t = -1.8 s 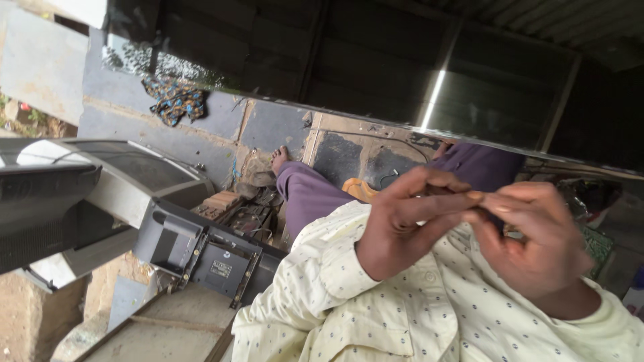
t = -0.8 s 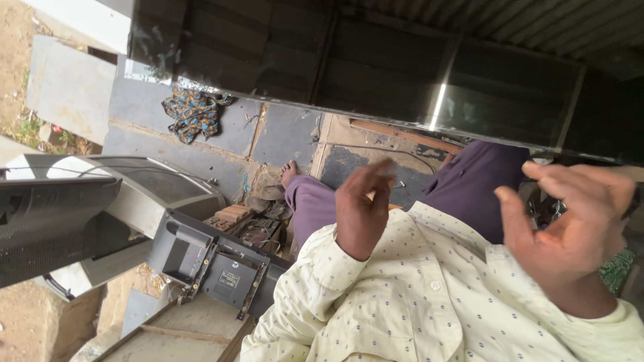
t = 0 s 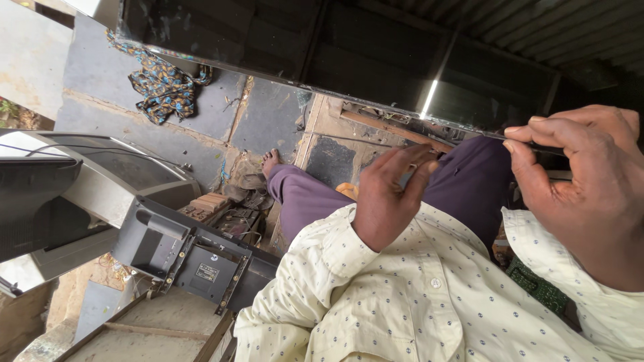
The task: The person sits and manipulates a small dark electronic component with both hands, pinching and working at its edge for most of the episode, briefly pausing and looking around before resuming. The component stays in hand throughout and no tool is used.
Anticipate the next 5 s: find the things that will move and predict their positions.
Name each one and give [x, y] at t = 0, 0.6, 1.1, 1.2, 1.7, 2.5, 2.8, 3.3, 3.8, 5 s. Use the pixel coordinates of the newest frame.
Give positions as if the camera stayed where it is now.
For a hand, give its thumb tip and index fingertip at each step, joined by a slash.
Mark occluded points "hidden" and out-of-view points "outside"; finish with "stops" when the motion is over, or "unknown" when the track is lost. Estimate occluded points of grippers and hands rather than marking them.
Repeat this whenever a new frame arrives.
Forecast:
thin dark strip: hidden [499, 140] [494, 138] [498, 137] [517, 142] [568, 164] [578, 171] [623, 156] hidden hidden
left hand: [433, 164]/[431, 146] [480, 163]/[488, 146] [472, 153]/[463, 152] [476, 155]/[457, 160] [485, 147]/[503, 124] [522, 176]/[555, 157] [536, 176]/[577, 160] [571, 158]/[600, 154] [611, 169]/outside [293, 143]/[296, 153]
right hand: [515, 147]/[537, 125] [501, 141]/[527, 147] [508, 141]/[542, 140] [514, 139]/[548, 136] [534, 138]/[579, 141] [583, 161]/[625, 169] [589, 168]/[633, 173] [611, 184]/outside [549, 164]/[583, 166] [552, 183]/[585, 173]

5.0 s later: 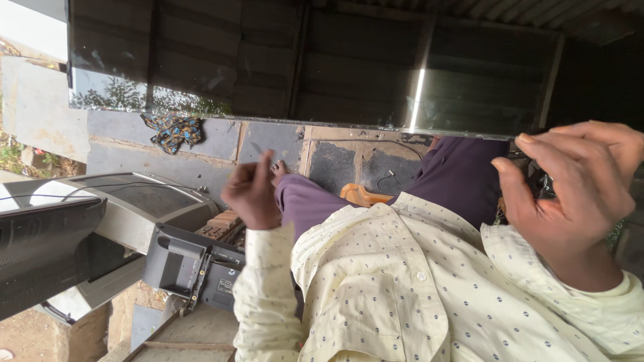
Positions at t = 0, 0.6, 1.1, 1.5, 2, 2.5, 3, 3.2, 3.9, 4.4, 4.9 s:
thin dark strip: hidden hidden hidden hidden [490, 132] [554, 120] [498, 186] [439, 202] [409, 196] hidden hidden
left hand: [266, 156]/[271, 164] [222, 131]/[214, 130] [235, 132]/[230, 134] [240, 133]/[236, 135] [246, 134]/[245, 135] [251, 135]/[252, 132] [310, 147]/[316, 144] [380, 187]/[390, 170] [400, 196]/[406, 210] [286, 154]/[291, 168] [254, 142]/[231, 134]
right hand: [501, 157]/[523, 142] [491, 135]/[497, 127] [497, 136]/[507, 145] [497, 132]/[513, 146] [499, 127]/[537, 132] [556, 117]/[581, 119] [508, 182]/[536, 178] [441, 196]/[470, 191] [409, 234]/[440, 210] [500, 155]/[556, 143] [508, 131]/[518, 122]

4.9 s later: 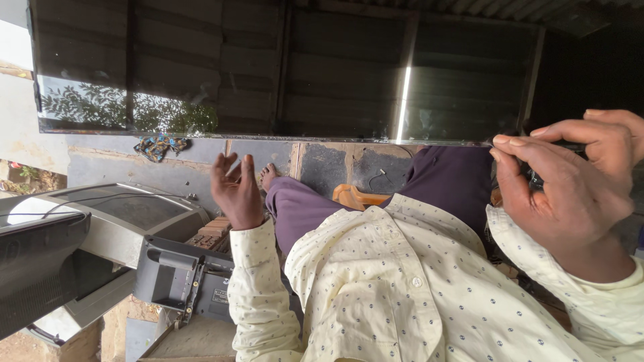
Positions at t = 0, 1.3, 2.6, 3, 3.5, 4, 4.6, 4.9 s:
thin dark strip: hidden hidden [404, 221] [396, 210] hidden hidden hidden hidden
left hand: [248, 156]/[223, 148] [276, 157]/[266, 148] [397, 223]/[406, 210] [378, 212]/[388, 209] [321, 178]/[329, 189] [267, 157]/[256, 153] [195, 144]/[198, 160] [177, 144]/[159, 141]
right hand: [500, 146]/[510, 140] [500, 143]/[523, 168] [414, 222]/[435, 221] [420, 230]/[431, 225] [451, 223]/[460, 214] [448, 177]/[454, 160] [405, 146]/[406, 132] [395, 142]/[395, 130]

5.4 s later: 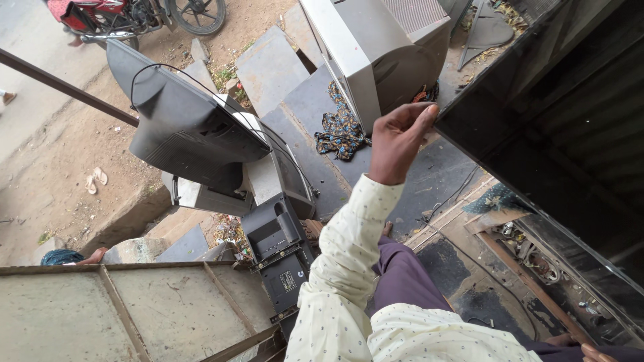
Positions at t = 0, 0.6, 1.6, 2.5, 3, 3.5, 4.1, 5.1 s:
left hand: [433, 109]/[437, 106] [440, 111]/[435, 111] [437, 122]/[426, 120] [415, 116]/[408, 102] [405, 110]/[395, 105] [403, 111]/[393, 109] [407, 105]/[402, 103] [401, 127]/[420, 119]
right hand: [579, 333]/[591, 324] outside [581, 326]/[614, 302] [444, 132]/[455, 106] [408, 156]/[435, 124] [407, 160]/[434, 129] [412, 123]/[431, 98] [422, 115]/[427, 101]

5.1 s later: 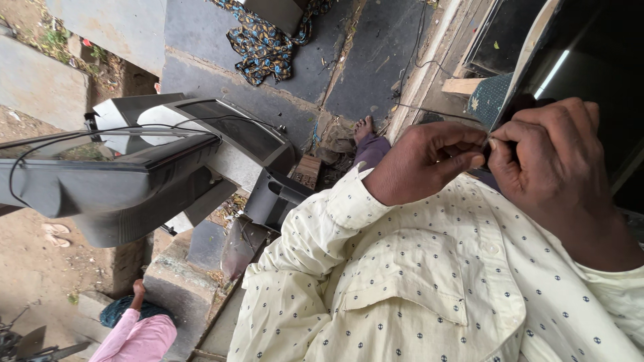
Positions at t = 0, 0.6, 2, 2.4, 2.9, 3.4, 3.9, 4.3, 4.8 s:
thin dark strip: [488, 141] [539, 114] [530, 141] [521, 141] [520, 144] [521, 144] [545, 133] [541, 130] [534, 135]
left hand: [479, 160]/[492, 138] [487, 152]/[489, 120] [494, 143]/[485, 138] [490, 144]/[480, 135] [483, 139]/[476, 122] [486, 75]/[475, 70] [509, 134]/[499, 125] [504, 134]/[487, 139] [490, 137]/[487, 135]
right hand: [498, 139]/[508, 134] [551, 115]/[560, 102] [536, 141]/[550, 133] [525, 146]/[538, 134] [522, 146]/[536, 136] [525, 147]/[534, 139] [552, 131]/[566, 127] [545, 129]/[559, 125] [540, 137]/[548, 133]

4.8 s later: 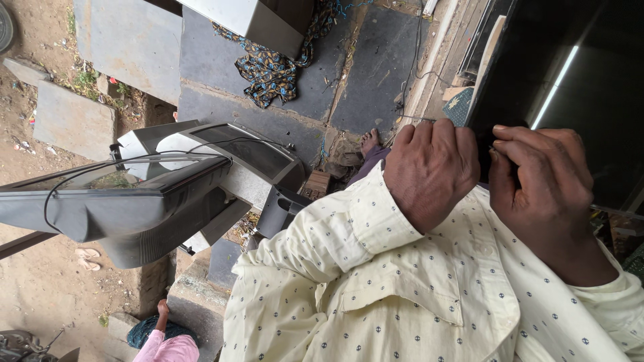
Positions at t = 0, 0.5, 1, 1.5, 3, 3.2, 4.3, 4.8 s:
thin dark strip: [491, 148] [491, 148] [492, 149] [492, 149] [453, 175] [449, 171] [439, 137] [445, 142]
left hand: [455, 151]/[450, 150] [460, 145]/[448, 139] [465, 144]/[451, 126] [455, 134]/[453, 137] [436, 183]/[444, 170] [430, 176]/[440, 171] [444, 156]/[452, 149] [444, 154]/[454, 143]
right hand: [499, 149]/[501, 146] [492, 151]/[497, 146] [496, 151]/[499, 146] [496, 149]/[505, 147] [450, 178]/[480, 159] [446, 176]/[476, 154] [448, 121]/[440, 123] [465, 92]/[464, 91]

